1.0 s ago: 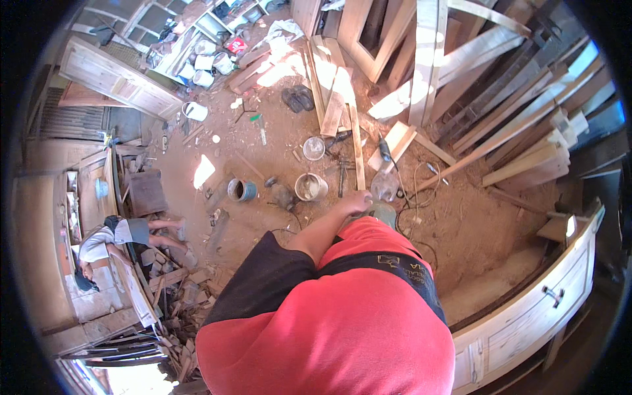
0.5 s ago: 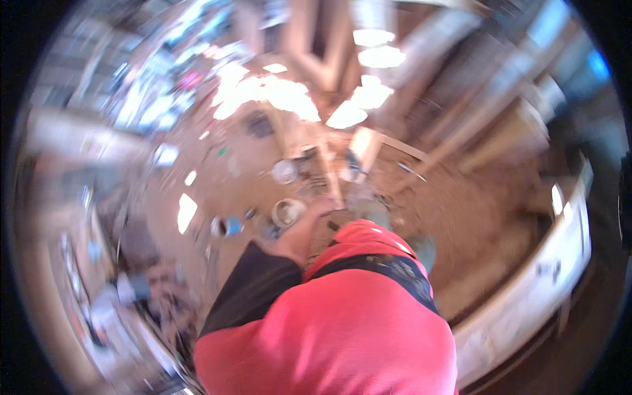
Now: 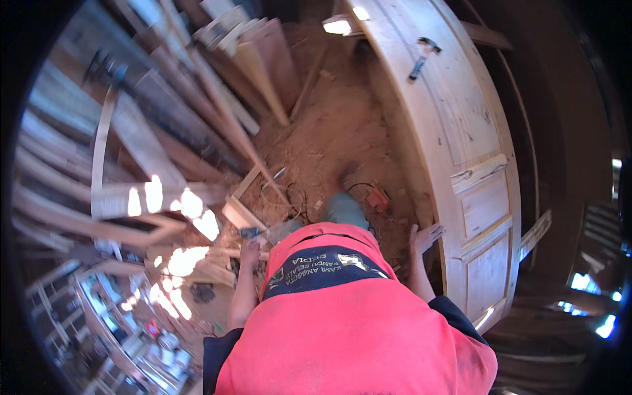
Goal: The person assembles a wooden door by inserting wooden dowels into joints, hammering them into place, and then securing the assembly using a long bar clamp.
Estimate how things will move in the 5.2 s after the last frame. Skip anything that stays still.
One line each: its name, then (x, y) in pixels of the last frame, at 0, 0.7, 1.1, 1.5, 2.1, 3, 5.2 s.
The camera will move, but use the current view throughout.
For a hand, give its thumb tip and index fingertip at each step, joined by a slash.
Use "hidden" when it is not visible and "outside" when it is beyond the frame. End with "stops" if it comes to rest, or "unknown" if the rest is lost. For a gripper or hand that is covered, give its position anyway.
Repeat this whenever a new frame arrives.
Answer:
claw hammer with black and orange handle: (422, 59) (422, 59) (422, 59) (425, 60) (417, 217) (437, 203) (447, 190)
wooden panel door: (469, 158) (469, 158) (469, 158) (469, 158) (430, 114) (456, 134) hidden
left hand: (259, 242)/(258, 240) (362, 84)/(359, 84) (366, 60)/(359, 66) (372, 60)/(367, 70) (374, 57)/(371, 74) (403, 55)/(404, 66) unknown
right hand: (416, 226)/(441, 223) (442, 132)/(445, 133) (414, 83)/(423, 85) (417, 77)/(423, 82) (417, 218)/(403, 216) (450, 217)/(444, 211) (427, 196)/(429, 202)

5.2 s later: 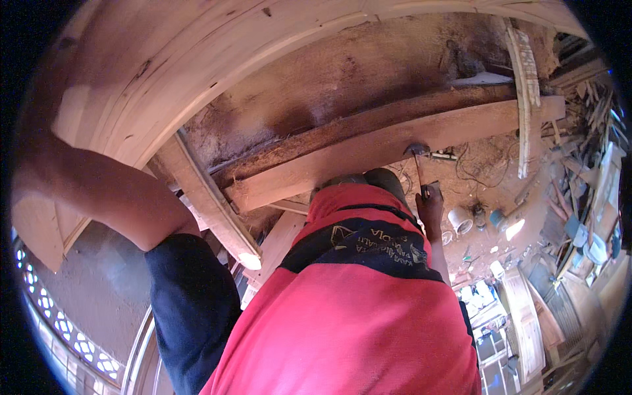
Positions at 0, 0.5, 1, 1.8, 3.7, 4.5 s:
claw hammer with black and orange handle: (420, 173) (418, 201) (404, 229) (394, 246) (378, 276) (340, 267)
wooden panel door: hidden hidden outside (367, 4) (445, 204) (455, 243)
right hand: (419, 194)/(425, 188) (412, 218)/(418, 213) (395, 241)/(402, 236) (383, 254)/(387, 251) (368, 286)/(371, 285) (337, 268)/(331, 271)

